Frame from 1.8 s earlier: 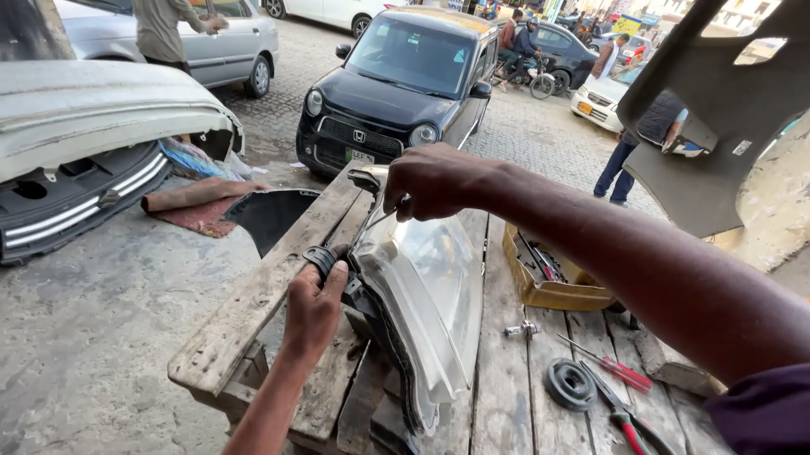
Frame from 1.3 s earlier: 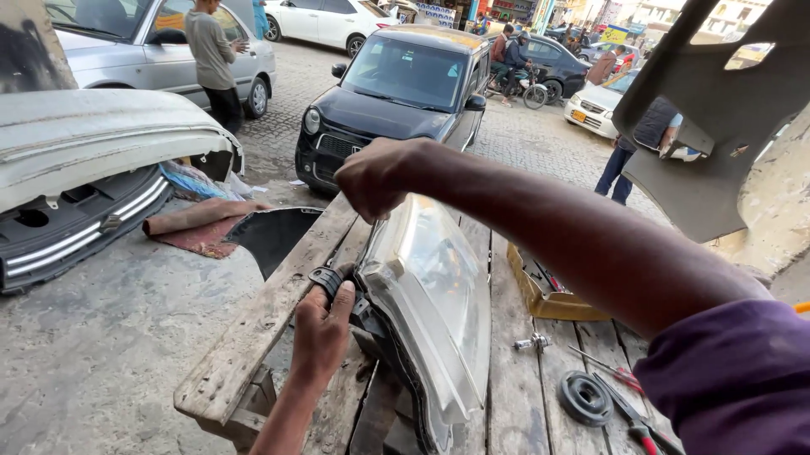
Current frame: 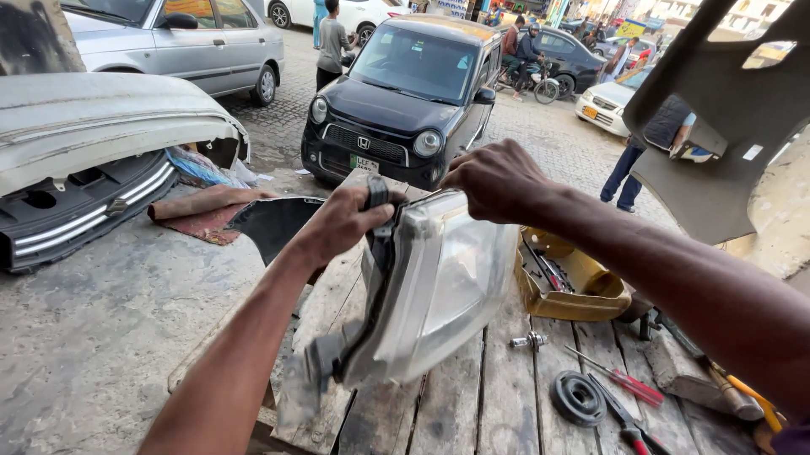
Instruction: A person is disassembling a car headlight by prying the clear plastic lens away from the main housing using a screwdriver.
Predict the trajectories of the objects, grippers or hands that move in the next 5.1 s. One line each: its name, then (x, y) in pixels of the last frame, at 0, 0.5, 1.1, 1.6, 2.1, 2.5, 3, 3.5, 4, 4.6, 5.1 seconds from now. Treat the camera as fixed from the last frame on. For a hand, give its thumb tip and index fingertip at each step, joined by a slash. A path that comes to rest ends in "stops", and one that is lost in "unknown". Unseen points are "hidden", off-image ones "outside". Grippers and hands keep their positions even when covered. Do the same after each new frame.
black headlight housing with chrome reflector: (372, 284) (391, 275) (418, 264) (430, 264) (422, 262) (445, 269) (434, 272) (435, 264) (408, 272) (404, 265) (430, 254)
clear plastic headlight lens: (443, 278) (455, 283) (511, 294) (514, 295) (493, 300) (517, 295) (540, 299) (526, 292) (528, 306) (522, 317) (518, 324)
blue-handled screwdriver: (440, 192) (475, 198) (514, 219) (518, 213) (498, 216) (482, 362) (481, 381) stops
left hand: (399, 210)/(408, 207) (438, 162)/(429, 190) (485, 193)/(472, 214) (482, 190)/(466, 209) (468, 200)/(445, 214) (477, 201)/(440, 222) (497, 195)/(446, 223) (475, 171)/(432, 218) (456, 162)/(423, 215) (453, 164)/(443, 188) (449, 155)/(427, 203)
right hand: (475, 186)/(459, 198) (513, 228)/(503, 219) (576, 220)/(552, 238) (577, 214)/(544, 225) (578, 242)/(560, 245) (542, 381)/(490, 384) (463, 278)/(476, 243) (445, 269)/(461, 251) (459, 280)/(459, 259) (474, 295)/(467, 267) (498, 309)/(496, 284)

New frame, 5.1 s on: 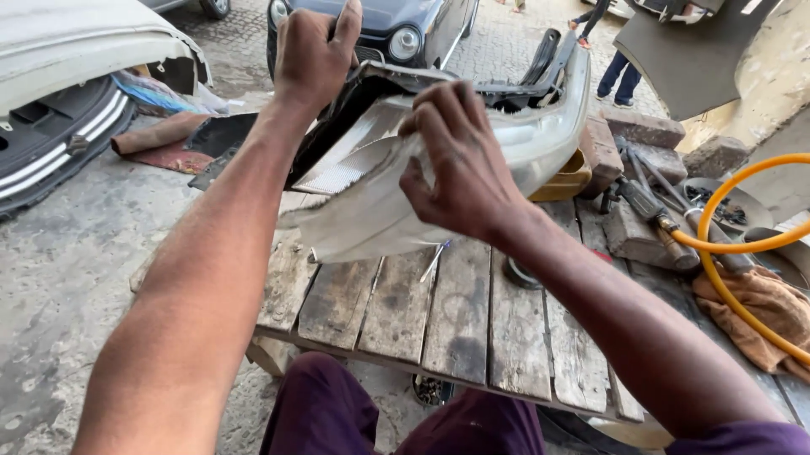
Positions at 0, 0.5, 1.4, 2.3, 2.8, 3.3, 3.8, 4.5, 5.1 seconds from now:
black headlight housing with chrome reflector: (361, 126) (341, 139) (340, 121) (355, 175) (361, 184) (358, 185) (370, 173) (354, 176) (330, 175)
clear plastic headlight lens: (437, 177) (436, 165) (416, 169) (389, 176) (388, 182) (392, 181) (395, 170) (379, 180) (350, 171)
left hand: outside/(350, 68) (384, 7)/(339, 65) (326, 145)/(307, 162) (288, 181)/(270, 205) (287, 202)/(269, 213) (276, 211)/(281, 222) (282, 217)/(281, 223) (274, 209)/(271, 234) (238, 203)/(231, 227)
right hand: (417, 165)/(409, 136) (342, 156)/(359, 139) (344, 153)/(369, 141) (389, 144)/(395, 115) (423, 232)/(411, 241) (381, 283)/(394, 306) (267, 261)/(224, 241) (257, 269)/(212, 265) (234, 261)/(166, 251)

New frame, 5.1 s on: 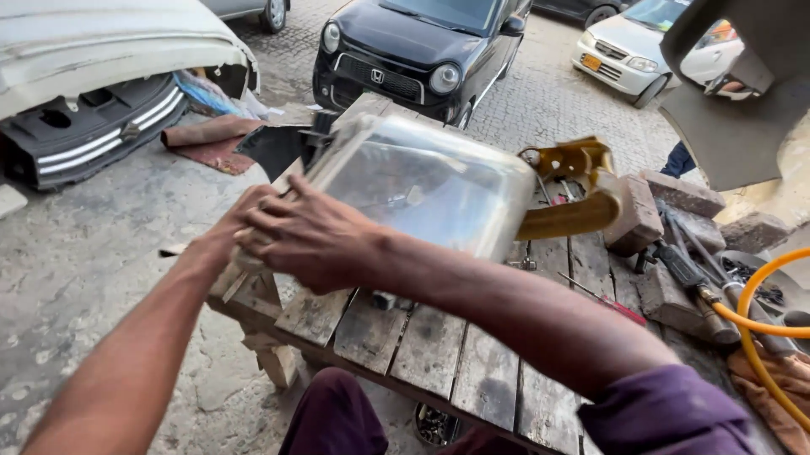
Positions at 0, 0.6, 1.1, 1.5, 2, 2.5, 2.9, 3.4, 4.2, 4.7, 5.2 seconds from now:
black headlight housing with chrome reflector: (386, 196) (345, 198) (351, 214) (352, 216) (351, 220) (358, 235) (366, 240) (366, 236) (356, 239) stops
clear plastic headlight lens: (411, 196) (374, 188) (359, 201) (364, 206) (360, 207) (371, 181) (384, 179) (385, 175) (396, 177) stops
left hand: (301, 210)/(287, 232) (217, 179)/(201, 217) (323, 221)/(307, 153) (337, 306)/(398, 228) (324, 257)/(395, 235) (325, 254)/(393, 174) (343, 239)/(387, 158) (343, 237)/(387, 150) (347, 231)/(388, 148) (344, 231)/(384, 144) (342, 225)/(382, 139)
right hand: (304, 265)/(249, 248) (225, 264)/(191, 228) (407, 155)/(412, 136) (409, 156)/(417, 135) (407, 155)/(414, 130) (441, 185)/(446, 156) (447, 196)/(431, 218) (415, 215)/(408, 214) (393, 218)/(398, 219) (395, 227)/(403, 220) (396, 234)/(408, 224)

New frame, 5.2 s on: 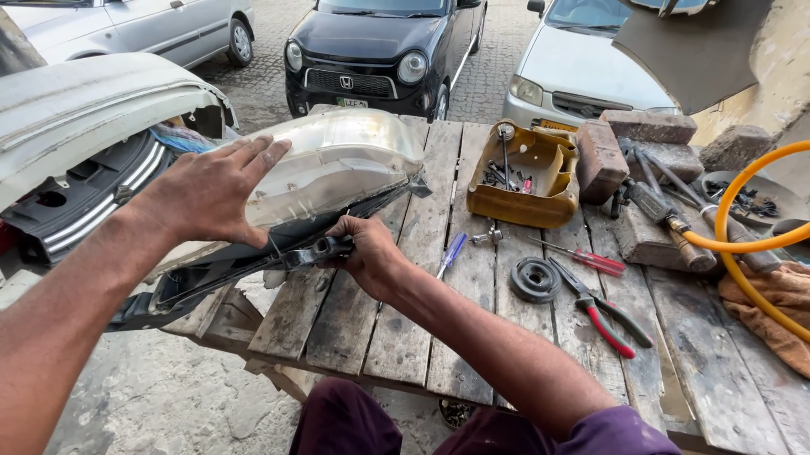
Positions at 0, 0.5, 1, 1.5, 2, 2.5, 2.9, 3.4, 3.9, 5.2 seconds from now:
black headlight housing with chrome reflector: (285, 246) (279, 245) (276, 242) (271, 239) (305, 276) (325, 253) (300, 255) (272, 224) (270, 218) (286, 209)
clear plastic headlight lens: (304, 174) (296, 174) (293, 167) (285, 166) (299, 210) (339, 238) (323, 238) (324, 219) (313, 204) (367, 251)
left hand: (265, 238)/(285, 145) (265, 239)/(279, 130) (266, 222)/(286, 132) (269, 218)/(287, 128) (307, 277)/(332, 192) (247, 150)/(227, 161) (241, 163)/(228, 171) (239, 101)/(215, 125) (204, 113)/(199, 132) (200, 124)/(191, 143)
right hand: (326, 235)/(345, 222) (329, 238)/(333, 235) (331, 232)/(349, 217) (328, 231)/(337, 223) (361, 270)/(359, 264) (410, 291)/(422, 301) (270, 168)/(283, 145) (242, 147)/(270, 133) (195, 204)/(234, 149) (304, 235)/(371, 207)

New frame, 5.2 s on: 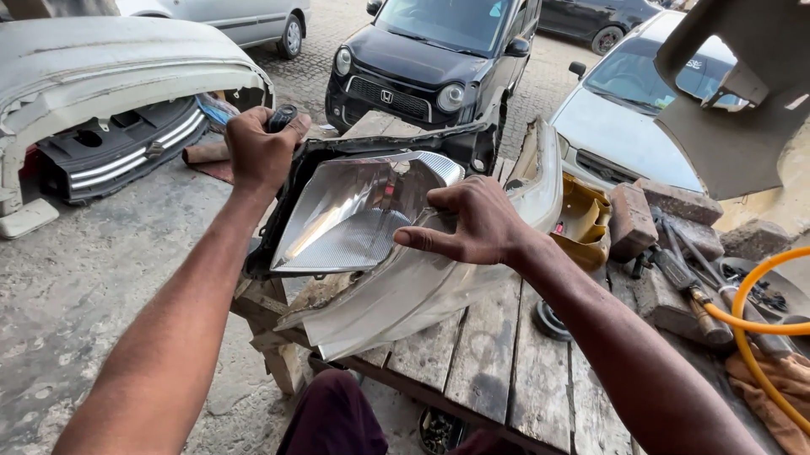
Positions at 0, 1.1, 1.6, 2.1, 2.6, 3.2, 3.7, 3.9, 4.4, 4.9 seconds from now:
black headlight housing with chrome reflector: (354, 209) (361, 217) (354, 221) (351, 217) (349, 216) (348, 213) (344, 218) (339, 194) (340, 206) (360, 203)
clear plastic headlight lens: (449, 265) (553, 274) (588, 244) (566, 235) (548, 257) (541, 259) (539, 260) (538, 258) (535, 259) (544, 254)
left hand: (303, 116)/(290, 130) (287, 128)/(274, 145) (270, 135)/(262, 156) (268, 136)/(260, 157) (269, 133)/(260, 157) (272, 132)/(264, 153) (269, 141)/(263, 154) (256, 126)/(237, 136) (282, 130)/(246, 141) (309, 159)/(294, 149)
right hand: (398, 238)/(459, 227) (502, 214)/(570, 209) (504, 225)/(561, 214) (475, 203)/(517, 206) (454, 220)/(465, 221) (449, 216)/(460, 217) (455, 217)/(455, 218) (453, 216)/(454, 218) (450, 219)/(451, 220) (470, 215)/(473, 216)

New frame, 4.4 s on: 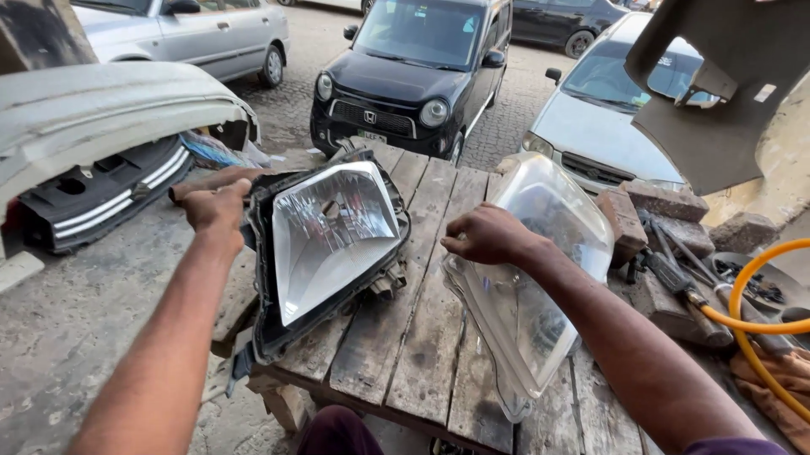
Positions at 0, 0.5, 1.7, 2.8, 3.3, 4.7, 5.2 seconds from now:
black headlight housing with chrome reflector: (327, 240) (343, 242) stops
clear plastic headlight lens: (529, 278) (538, 273) (511, 234) (462, 291) (457, 300) (464, 287) (461, 286)
red-handled screwdriver: (613, 327) (613, 327) (613, 327) (613, 327) (595, 307) (571, 236) (582, 225)
left hand: (261, 169)/(227, 181) (288, 199)/(272, 190) (592, 294)/(555, 280) (396, 324)/(408, 280) (396, 330)/(407, 289) (409, 301)/(412, 260) (406, 302)/(409, 257)
right hand: (439, 245)/(441, 244) (459, 239)/(462, 239) (581, 203)/(529, 212) (547, 256)/(515, 255) (600, 322)/(591, 302) (565, 244)/(559, 233) (573, 239)/(566, 226)

